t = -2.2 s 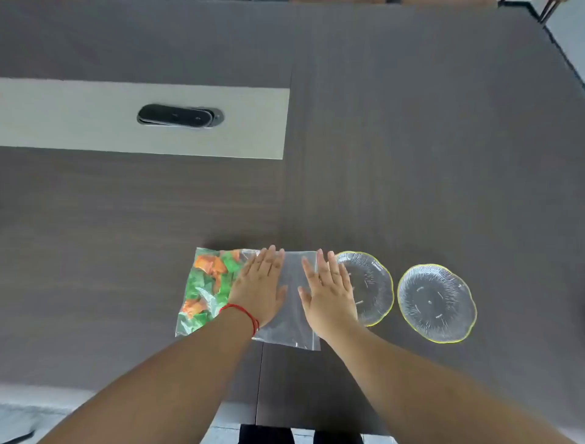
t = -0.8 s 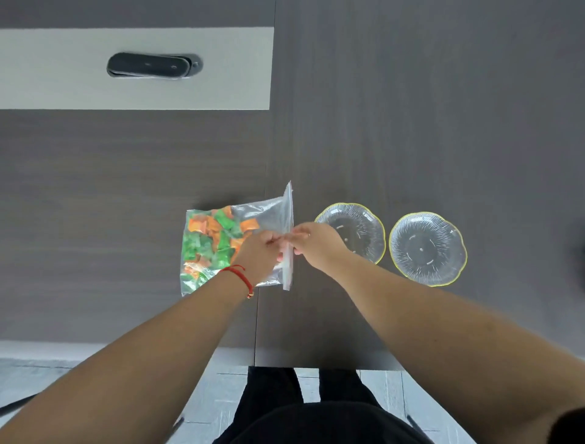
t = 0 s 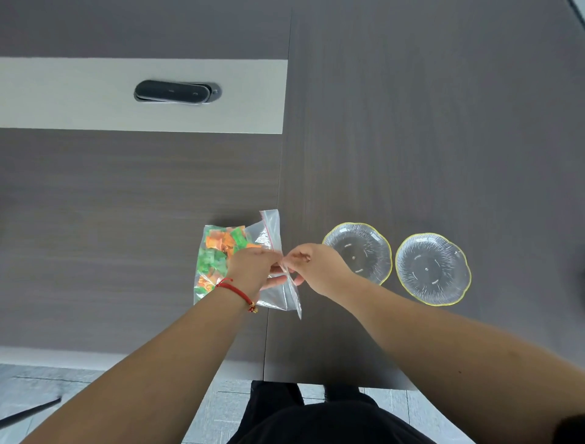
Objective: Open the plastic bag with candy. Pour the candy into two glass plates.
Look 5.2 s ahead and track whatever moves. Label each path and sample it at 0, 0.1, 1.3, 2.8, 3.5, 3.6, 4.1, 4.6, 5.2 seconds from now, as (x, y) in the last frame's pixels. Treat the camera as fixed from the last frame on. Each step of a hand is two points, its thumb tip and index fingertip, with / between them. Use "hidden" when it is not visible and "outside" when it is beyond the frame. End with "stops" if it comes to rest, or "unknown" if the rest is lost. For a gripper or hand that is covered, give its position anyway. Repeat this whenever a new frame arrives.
clear plastic zip bag: (243, 261) (242, 261) (239, 268) (267, 244) (272, 240) (275, 240) (305, 249) (312, 249) (310, 254)
left hand: (282, 258)/(282, 260) (282, 255)/(280, 260) (283, 261)/(273, 265) (258, 315)/(227, 273) (260, 302)/(239, 293) (242, 301)/(236, 290) (211, 243)/(216, 245) (224, 233)/(233, 237) (217, 234)/(230, 236)
right hand: (287, 258)/(286, 266) (293, 250)/(284, 256) (282, 261)/(275, 259) (280, 237)/(283, 250) (286, 227)/(290, 242) (293, 228)/(295, 242) (367, 218)/(365, 223) (388, 227)/(380, 228) (382, 232)/(373, 232)

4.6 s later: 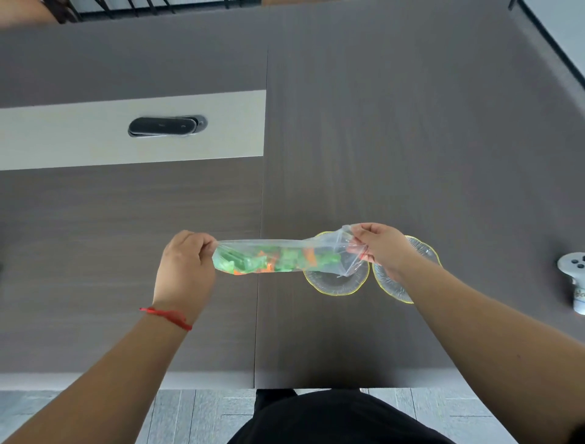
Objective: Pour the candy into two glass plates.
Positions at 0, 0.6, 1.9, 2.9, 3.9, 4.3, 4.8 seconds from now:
clear plastic zip bag: (285, 255) (282, 260) (281, 256) (280, 245) (293, 244) (286, 239) (274, 257)
left hand: (203, 247)/(212, 250) (195, 246)/(206, 248) (192, 245)/(204, 247) (186, 235)/(198, 236) (206, 223)/(217, 224) (192, 220)/(205, 219) (174, 255)/(184, 255)
right hand: (355, 231)/(348, 232) (350, 236)/(343, 237) (346, 230)/(340, 233) (352, 217)/(344, 220) (359, 224)/(352, 227) (356, 220)/(349, 223) (341, 227)/(331, 228)

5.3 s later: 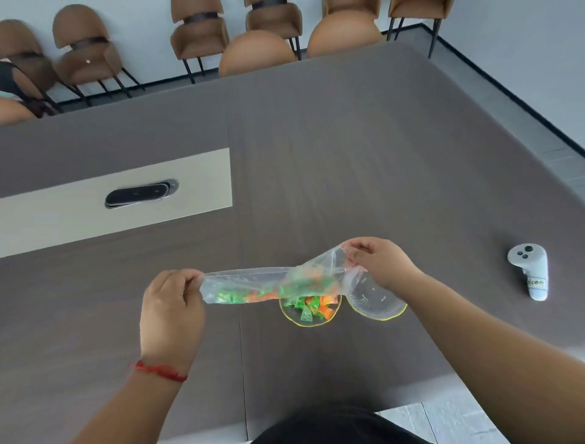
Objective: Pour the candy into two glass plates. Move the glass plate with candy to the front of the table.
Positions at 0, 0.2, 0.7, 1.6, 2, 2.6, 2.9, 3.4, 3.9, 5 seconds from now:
clear plastic zip bag: (279, 283) (322, 273) (357, 264) (377, 256) (381, 253) (403, 249) (407, 252) (402, 247) (394, 244) (234, 273)
left hand: (190, 282)/(202, 283) (241, 257)/(251, 261) (290, 228)/(297, 234) (329, 203)/(335, 214) (355, 196)/(354, 204) (427, 186)/(414, 193) (437, 184)/(424, 190) (446, 183)/(436, 189) (405, 180)/(400, 185) (239, 350)/(232, 337)
right hand: (349, 249)/(339, 252) (389, 253)/(381, 252) (418, 267)/(408, 267) (425, 272)/(420, 271) (427, 270)/(420, 271) (428, 271)/(421, 271) (435, 273)/(427, 274) (429, 274)/(422, 275) (434, 266)/(425, 267) (308, 257)/(293, 241)

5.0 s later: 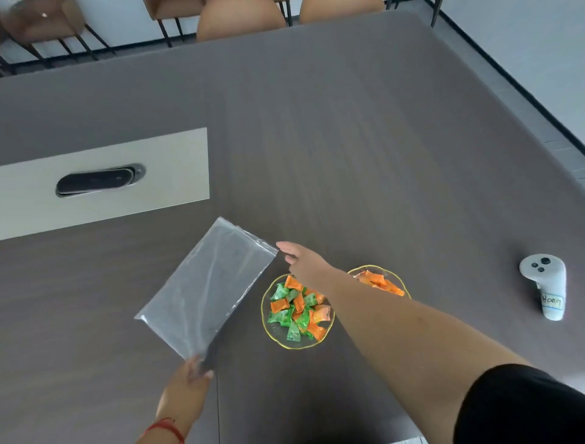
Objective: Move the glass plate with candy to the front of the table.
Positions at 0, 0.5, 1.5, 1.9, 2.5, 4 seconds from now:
gold-rimmed glass plate: (298, 310) (299, 308) (261, 282) (178, 211) (145, 174) (163, 162)
gold-rimmed glass plate: (377, 293) (374, 304) (346, 266) (263, 184) (219, 153) (214, 153)
left hand: (213, 379)/(206, 361) (265, 308)/(263, 320) (223, 272)/(232, 292) (134, 204)/(150, 220) (116, 170)/(126, 181) (139, 168)/(146, 177)
right hand: (296, 267)/(280, 246) (402, 273)/(404, 273) (380, 250)/(380, 265) (302, 168)/(301, 185) (245, 148)/(242, 159) (233, 146)/(237, 150)

